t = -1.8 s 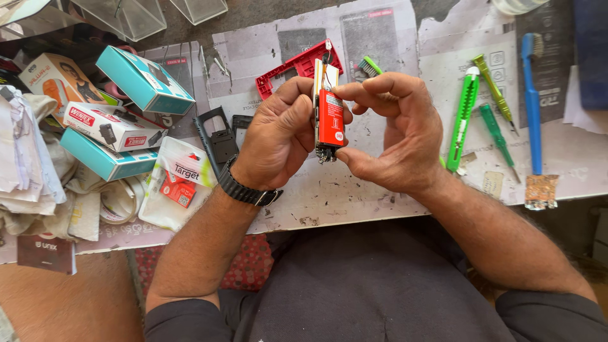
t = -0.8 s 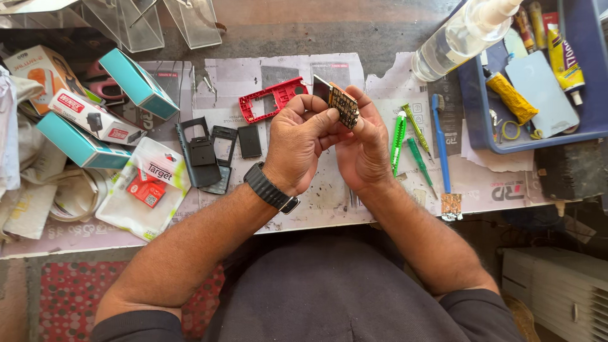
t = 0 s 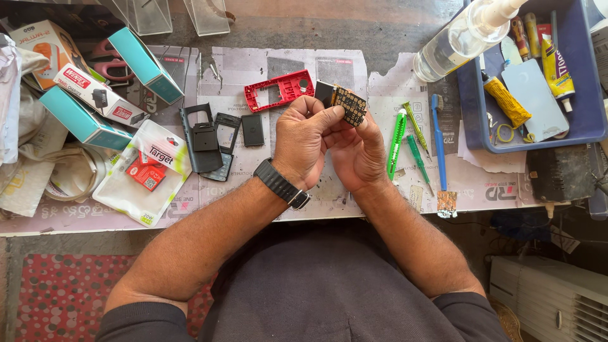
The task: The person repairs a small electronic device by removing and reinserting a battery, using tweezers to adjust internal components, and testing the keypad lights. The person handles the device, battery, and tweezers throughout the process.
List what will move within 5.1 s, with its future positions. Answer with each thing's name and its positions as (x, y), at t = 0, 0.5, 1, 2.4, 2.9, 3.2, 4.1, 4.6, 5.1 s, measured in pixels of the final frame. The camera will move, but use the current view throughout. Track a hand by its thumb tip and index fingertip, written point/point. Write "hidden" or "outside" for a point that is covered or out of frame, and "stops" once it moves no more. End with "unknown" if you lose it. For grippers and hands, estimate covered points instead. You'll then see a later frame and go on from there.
phone circuit board with screen: (342, 102) (332, 102) (323, 110) stops
metal tweezers: hidden (358, 192) (358, 192) (375, 135) stops
left hand: (337, 106)/(323, 113) (326, 109)/(303, 117) (323, 120)/(299, 127) (324, 125)/(298, 125) stops
right hand: (364, 121)/(342, 102) (363, 129)/(356, 107) (390, 167)/(397, 156) (363, 135)/(378, 131) (362, 134)/(375, 129) stops

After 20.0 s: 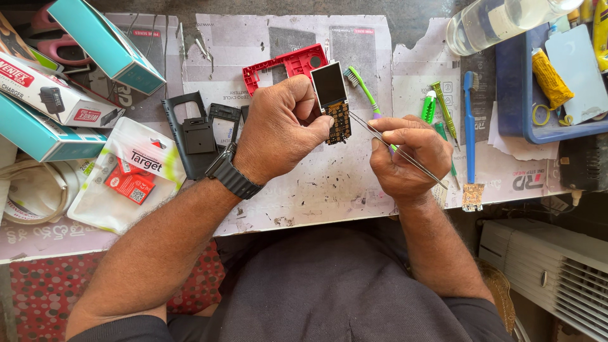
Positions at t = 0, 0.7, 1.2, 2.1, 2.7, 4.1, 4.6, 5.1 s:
metal tweezers: (398, 150) (397, 149) (398, 149) (371, 152) stops
left hand: (329, 121)/(297, 121) (329, 119)/(295, 119) (329, 120)/(297, 120) (332, 122)/(301, 117) (336, 110)/(325, 96) (318, 99)/(335, 86) stops
right hand: (376, 133)/(392, 132) (377, 134)/(391, 132) (376, 134)/(390, 132) (359, 143)/(366, 125) (334, 128)/(342, 110) (339, 144)/(350, 106) (345, 136)/(353, 98) (343, 140)/(352, 101)

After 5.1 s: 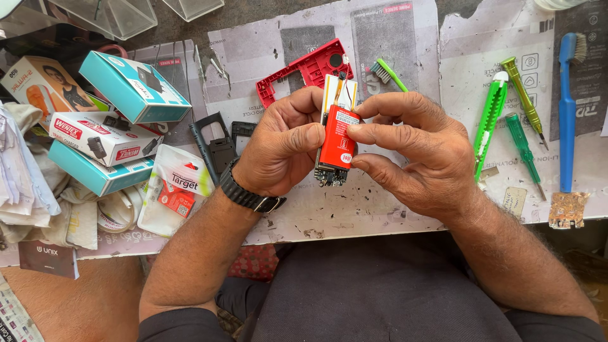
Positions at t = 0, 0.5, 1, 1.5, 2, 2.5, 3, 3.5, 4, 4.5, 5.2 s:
phone circuit board with screen: (335, 126) (337, 127) (336, 128) (337, 127) (339, 126) (356, 126) (361, 129) (364, 134) (345, 123) (326, 104) (334, 109)
metal tweezers: (402, 166) (402, 166) (402, 166) (402, 166) hidden hidden hidden hidden hidden (401, 167) (440, 132)
left hand: (314, 128)/(339, 104) (317, 130)/(337, 111) (318, 133)/(338, 106) (318, 132)/(343, 108) (329, 145)/(338, 121) (336, 138)/(335, 131) (352, 143)/(348, 128) (354, 150)/(330, 158) (342, 134)/(306, 147) (327, 114)/(290, 130) (334, 121)/(298, 129)
right hand: (349, 168)/(353, 129) (347, 169)/(353, 132) (346, 178)/(352, 134) (353, 169)/(369, 117) (355, 174)/(398, 108) (380, 169)/(381, 87) (388, 182)/(376, 94) (389, 179)/(383, 93) (402, 166)/(410, 115) (413, 196)/(417, 171) (422, 138)/(440, 132)

